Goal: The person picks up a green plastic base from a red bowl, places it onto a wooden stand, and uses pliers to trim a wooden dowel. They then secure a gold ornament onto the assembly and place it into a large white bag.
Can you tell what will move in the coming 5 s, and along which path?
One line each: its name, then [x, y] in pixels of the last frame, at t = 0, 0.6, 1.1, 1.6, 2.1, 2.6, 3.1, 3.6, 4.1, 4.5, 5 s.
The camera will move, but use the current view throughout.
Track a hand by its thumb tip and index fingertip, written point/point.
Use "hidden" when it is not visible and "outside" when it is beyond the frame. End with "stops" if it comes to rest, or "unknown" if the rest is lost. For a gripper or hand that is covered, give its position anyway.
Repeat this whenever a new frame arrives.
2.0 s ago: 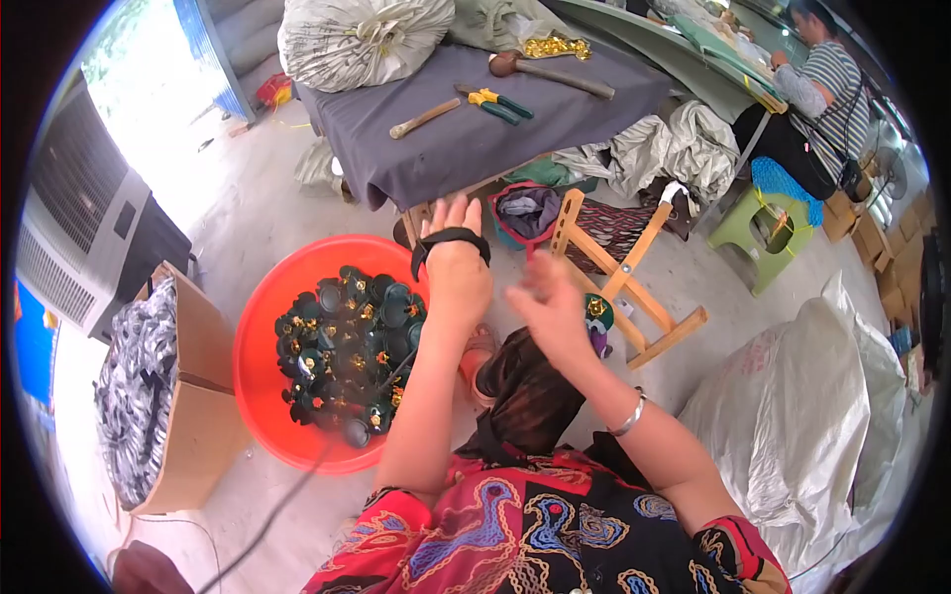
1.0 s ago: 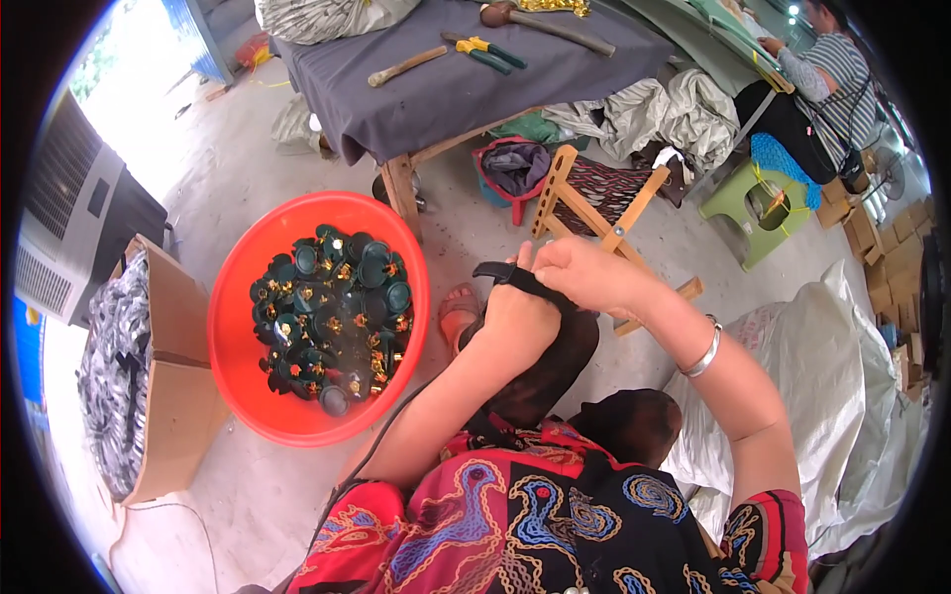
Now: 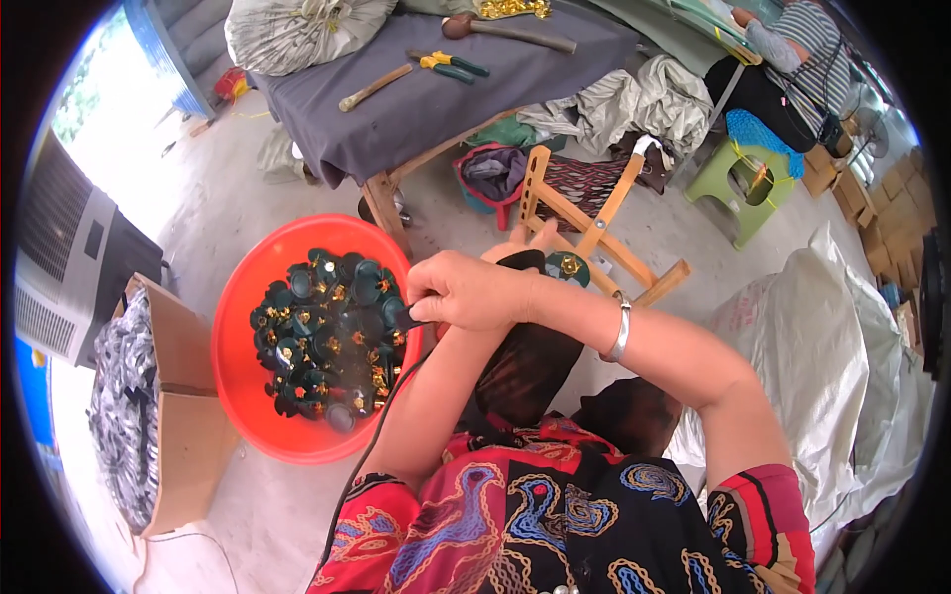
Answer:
black strap-on camera with cable: [513, 263] [490, 247] [471, 256] [479, 271] [494, 284] [515, 293] [511, 281] [506, 278] [499, 280] [497, 266] [482, 275]
left hand: [534, 273]/[548, 224] [522, 244]/[499, 184] [522, 227]/[487, 177] [535, 264]/[523, 240] [528, 248]/[526, 221] [563, 264]/[558, 245] [566, 274]/[571, 257] [559, 244]/[565, 219] [551, 258]/[558, 245] [528, 191]/[532, 188] [507, 170]/[509, 170]
right hand: [419, 318]/[423, 310] [513, 248]/[511, 237] [502, 276]/[511, 276] [504, 268]/[518, 260] [515, 267]/[518, 252] [493, 275]/[508, 262] [466, 257]/[467, 248] [495, 245]/[494, 233] [533, 294]/[522, 282] [527, 291]/[521, 262] [487, 267]/[505, 264]

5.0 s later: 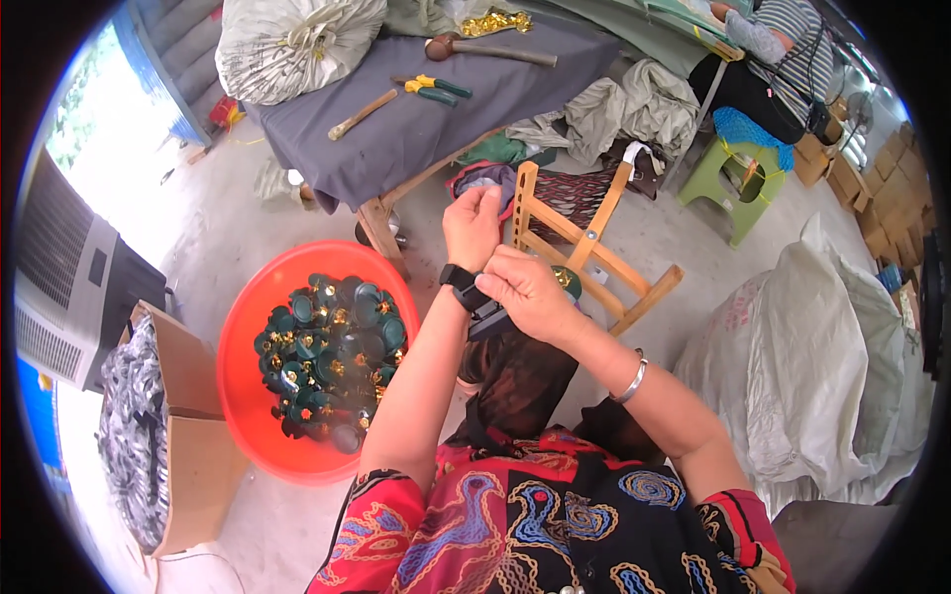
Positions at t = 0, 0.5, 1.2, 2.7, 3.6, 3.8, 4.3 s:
black strap-on camera with cable: [471, 294] [487, 224] [468, 204] [552, 225] [523, 280] [529, 311] [538, 305]
left hand: [491, 189]/[494, 189] [471, 151]/[468, 160] [479, 109]/[474, 127] [635, 134]/[639, 123] [590, 281]/[588, 283] [592, 289]/[590, 291] [597, 298]/[596, 300]
right hand: [475, 287]/[492, 282] [519, 252]/[524, 248] [474, 268]/[467, 279] [585, 211]/[549, 202] [549, 311]/[482, 240] [561, 309]/[535, 288] [566, 311]/[548, 282]

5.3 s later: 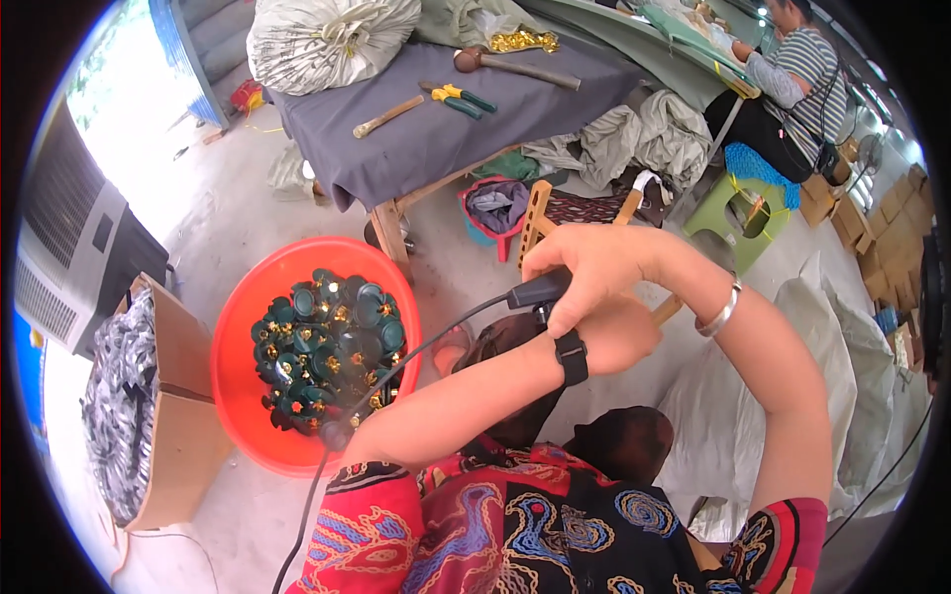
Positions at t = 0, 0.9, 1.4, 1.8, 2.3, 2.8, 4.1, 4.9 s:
black strap-on camera with cable: [547, 297] [541, 340] [539, 335] [531, 292] [435, 251] [407, 247] [488, 291] [684, 367]
black strap-on camera with cable: hidden [814, 239] [814, 239] [814, 239] [814, 239] [814, 239] [814, 239] [849, 325]
left hand: [639, 342]/[637, 343] [638, 308]/[635, 302] [545, 186]/[589, 197] [560, 170]/[577, 185] [443, 246]/[436, 241] [435, 197]/[431, 204] [517, 158]/[524, 160] [808, 319]/[791, 301]
right hand: [559, 327]/[543, 293] [557, 354]/[544, 323] [569, 353]/[558, 340] [558, 331]/[545, 321] [367, 415]/[343, 375] [458, 526]/[439, 499] [495, 311]/[523, 273] [806, 370]/[806, 352]

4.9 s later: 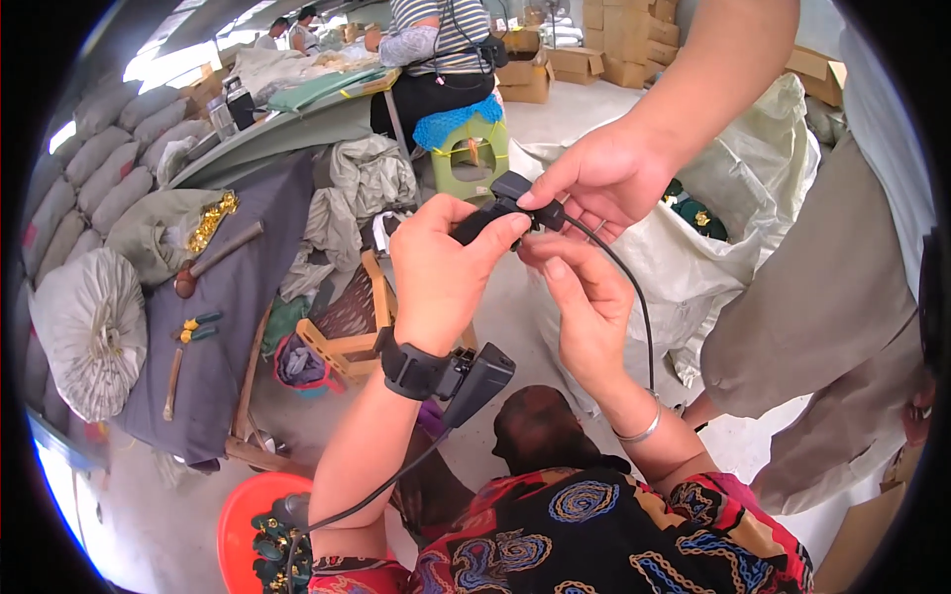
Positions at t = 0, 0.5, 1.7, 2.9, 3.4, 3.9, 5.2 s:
black strap-on camera with cable: [450, 377] [411, 385] [431, 417] [433, 453] [444, 474] [461, 474] [465, 493]
black strap-on camera with cable: [502, 212] [493, 189] [497, 213] [484, 285] [481, 324] [449, 346] [460, 366]
left hand: [514, 222]/[488, 227] [439, 219]/[434, 196] [465, 272]/[464, 273] [459, 334]/[455, 326] [460, 349]/[459, 332] [495, 345]/[465, 341] [478, 381]/[455, 357]
right hand: [552, 260]/[537, 247] [434, 254]/[432, 231] [413, 226]/[448, 159] [356, 282]/[368, 272] [366, 218]/[352, 241] [345, 242]/[341, 263] [345, 222]/[322, 258]

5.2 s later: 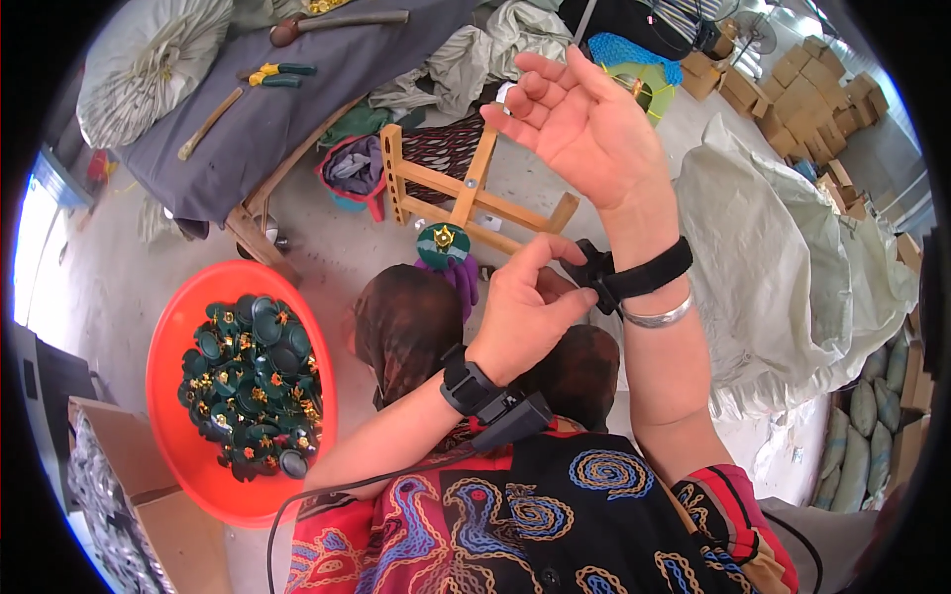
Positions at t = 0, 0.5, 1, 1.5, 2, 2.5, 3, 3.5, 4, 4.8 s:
black strap-on camera with cable: [495, 407] [485, 412] [476, 406] [467, 407] [478, 409] [470, 401] [471, 406] [465, 401] [469, 403] [443, 347]
black strap-on camera with cable: [614, 276] [605, 282] [595, 281] [590, 288] [580, 276] [576, 295] [582, 315] [575, 311] [570, 322] [548, 311]
left hand: [585, 299]/[576, 260] [594, 311]/[590, 284] [579, 298]/[565, 288] [567, 320]/[571, 292] [551, 292]/[550, 291] [553, 313]/[558, 315] [546, 307]/[549, 297] [519, 306]/[548, 305] [555, 308]/[565, 305] [528, 318]/[556, 295]
right hand: [575, 53]/[526, 64] [551, 70]/[513, 83] [498, 90]/[468, 112] [488, 95]/[460, 120] [454, 128]/[453, 146] [447, 170]/[451, 183] [477, 199]/[484, 202] [463, 261]/[473, 257] [479, 293]/[487, 302] [421, 265]/[427, 242]

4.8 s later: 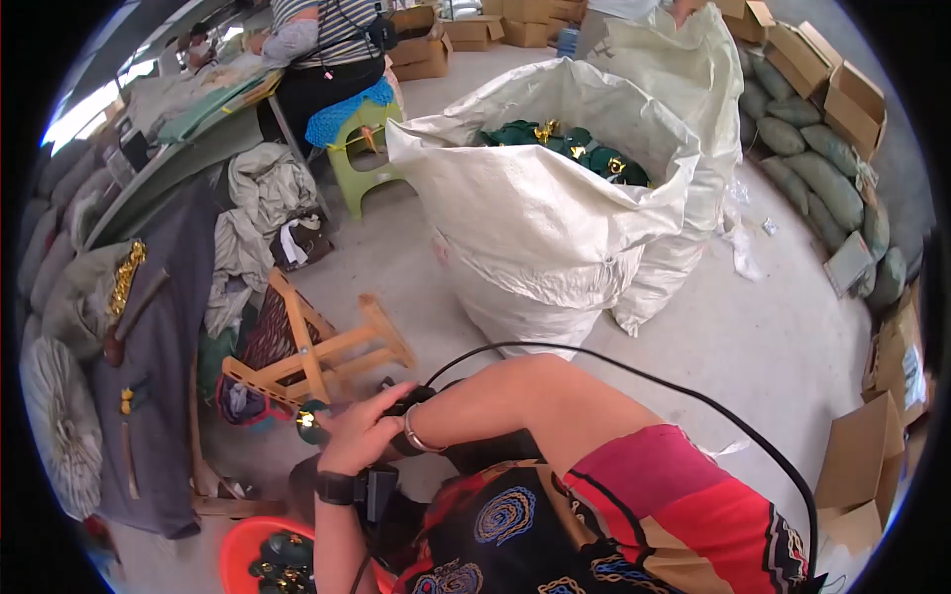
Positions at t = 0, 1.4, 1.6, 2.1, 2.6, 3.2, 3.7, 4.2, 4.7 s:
black strap-on camera with cable: [361, 489] [380, 505] [388, 495] [299, 553] [181, 442] [303, 430] [274, 448] [289, 451] [278, 459]
black strap-on camera with cable: [412, 401] [386, 401] [413, 391] [508, 343] [442, 393] [386, 408] [362, 430] [388, 436] [377, 441]
left hand: [400, 421]/[409, 384] [358, 409]/[379, 389] [391, 399]/[402, 383] [283, 446]/[279, 433] [145, 415]/[148, 410] [268, 350]/[282, 352] [245, 377]/[256, 376] [256, 374]/[262, 377] [250, 383]/[262, 386]
right hand: [330, 426]/[320, 409] [293, 376]/[303, 374] [313, 353]/[320, 366] [378, 302]/[379, 314] [285, 357]/[284, 363] [270, 387]/[272, 388] [280, 456]/[266, 435] [290, 456]/[281, 443] [272, 449]/[265, 436]

